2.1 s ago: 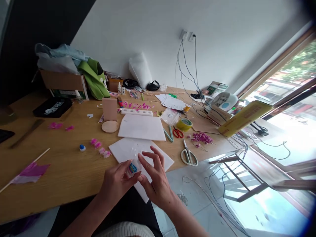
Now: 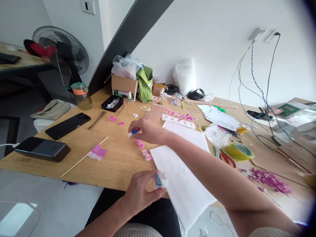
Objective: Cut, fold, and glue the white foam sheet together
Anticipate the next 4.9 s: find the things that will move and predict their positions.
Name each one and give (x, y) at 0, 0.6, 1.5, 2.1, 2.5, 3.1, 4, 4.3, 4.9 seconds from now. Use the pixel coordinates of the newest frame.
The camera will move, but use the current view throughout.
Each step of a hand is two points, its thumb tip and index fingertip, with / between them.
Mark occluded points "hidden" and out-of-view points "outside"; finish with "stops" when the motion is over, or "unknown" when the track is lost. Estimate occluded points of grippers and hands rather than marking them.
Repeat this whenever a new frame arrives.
small white glue bottle: (158, 180) (161, 181) (168, 184) (170, 183) (169, 178) (170, 187) (170, 190) (170, 193) (162, 174)
blue glue bottle cap: (134, 132) (180, 178) (192, 181) (198, 184) (194, 176) hidden hidden hidden (182, 171)
left hand: (162, 188)/(160, 174) (171, 189)/(167, 187) (179, 197)/(175, 188) (178, 194)/(174, 178) (176, 191)/(173, 172) (177, 201)/(177, 186) (176, 204)/(178, 193) (176, 202)/(179, 196) (166, 179)/(168, 175)
right hand: (132, 138)/(130, 134) (179, 182)/(175, 182) (188, 189)/(183, 182) (193, 193)/(189, 184) (187, 182)/(186, 178) (186, 193)/(195, 202) (188, 200)/(197, 206) (186, 213)/(195, 204) (186, 164)/(187, 170)

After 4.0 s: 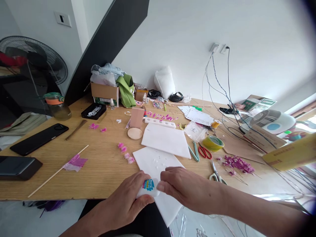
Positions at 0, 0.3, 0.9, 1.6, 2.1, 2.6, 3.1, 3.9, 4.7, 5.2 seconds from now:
small white glue bottle: (148, 186) (148, 189) (141, 172) (131, 152) (125, 105) (116, 105) (119, 106) stops
blue glue bottle cap: hidden hidden (156, 166) (139, 139) (133, 93) (124, 98) (119, 100) stops
plain white foam sheet: (166, 140) (166, 140) (166, 140) (166, 140) (166, 140) (166, 140) (166, 140) (165, 138) (183, 155) (173, 173)
left hand: (149, 196)/(153, 186) (148, 193)/(153, 189) (141, 175)/(145, 171) (126, 147)/(135, 156) (107, 136)/(112, 133) (105, 139)/(112, 137) (110, 140)/(114, 136) (151, 188)/(152, 183) (160, 197)/(162, 189) (159, 200)/(161, 190)
right hand: (157, 188)/(168, 193) (156, 201)/(166, 192) (157, 158)/(162, 164) (133, 147)/(129, 141) (123, 96)/(126, 98) (112, 101)/(114, 99) (120, 93)/(122, 93) (182, 152)/(174, 148) (218, 190)/(216, 174) (191, 218)/(184, 201)

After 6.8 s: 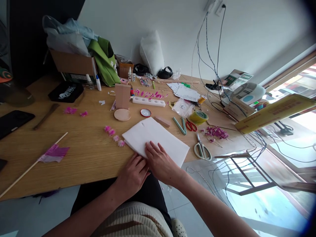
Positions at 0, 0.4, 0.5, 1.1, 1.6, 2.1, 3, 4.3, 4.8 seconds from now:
plain white foam sheet: (157, 142) (157, 142) (158, 142) (160, 144) (159, 144) (158, 149) (160, 151) (163, 141) (166, 146)
left hand: (148, 171)/(152, 165) (149, 170)/(153, 164) (149, 170)/(153, 164) (149, 171)/(151, 164) (148, 171)/(151, 167) (149, 172)/(151, 165) (172, 154)/(174, 143) (167, 145)/(169, 134) (171, 150)/(170, 137)
right hand: (149, 162)/(145, 150) (154, 162)/(149, 152) (154, 160)/(150, 150) (154, 164)/(151, 151) (151, 165)/(151, 152) (152, 144)/(153, 132) (185, 163)/(188, 158) (168, 143)/(169, 133) (168, 121)/(168, 116)

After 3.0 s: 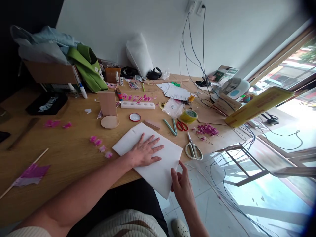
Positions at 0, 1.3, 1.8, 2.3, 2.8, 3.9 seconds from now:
plain white foam sheet: (151, 157) (153, 146) (156, 150) (154, 152) (149, 149) (155, 149)
small pinkish-brown strip: (151, 125) hidden (150, 124) (126, 118) (109, 121) (109, 121)
white lid with red rim: (135, 117) (135, 117) (135, 117) (134, 116) (132, 116) (127, 113)
left hand: (162, 159)/(164, 147) (156, 150)/(159, 138) (160, 155)/(159, 141) (159, 164)/(157, 149) (142, 174)/(148, 154) (139, 174)/(150, 158)
right hand: (174, 168)/(178, 161) (158, 147)/(159, 136) (157, 125)/(157, 119) (130, 119)/(133, 120) (126, 120)/(131, 110) (180, 155)/(180, 161)

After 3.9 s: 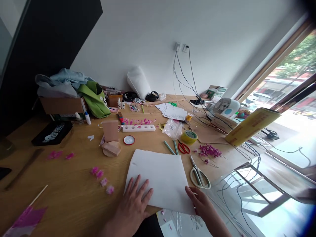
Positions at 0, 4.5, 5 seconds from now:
plain white foam sheet: (159, 179) (135, 116) (135, 116)
mint green V-shaped tool: (172, 147) (172, 147) (160, 142)
left hand: (144, 213)/(155, 191) (107, 197)/(110, 178) (102, 204)/(105, 183)
right hand: (186, 187)/(187, 193) (175, 156)/(178, 151) (164, 150)/(163, 145)

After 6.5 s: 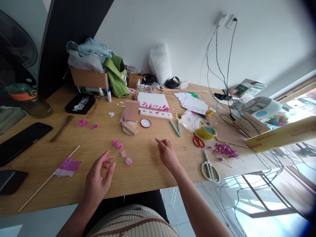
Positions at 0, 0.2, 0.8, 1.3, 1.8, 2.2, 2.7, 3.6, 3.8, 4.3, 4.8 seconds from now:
left hand: (113, 164)/(109, 151) (113, 164)/(109, 151) (114, 166)/(109, 153) (126, 170)/(124, 154) (133, 174)/(131, 159) (132, 174)/(130, 160) (120, 158)/(139, 162) outside (100, 192)/(114, 184) (90, 175)/(88, 164) (89, 176)/(89, 166)
right hand: (160, 146)/(155, 141) (161, 148)/(152, 142) (172, 165)/(161, 158) (201, 199)/(192, 189) (199, 196)/(196, 198) (190, 196)/(185, 206) (189, 217)/(184, 216) (141, 221)/(154, 227) (195, 182)/(194, 196) (126, 166)/(133, 161) (131, 166)/(128, 168)

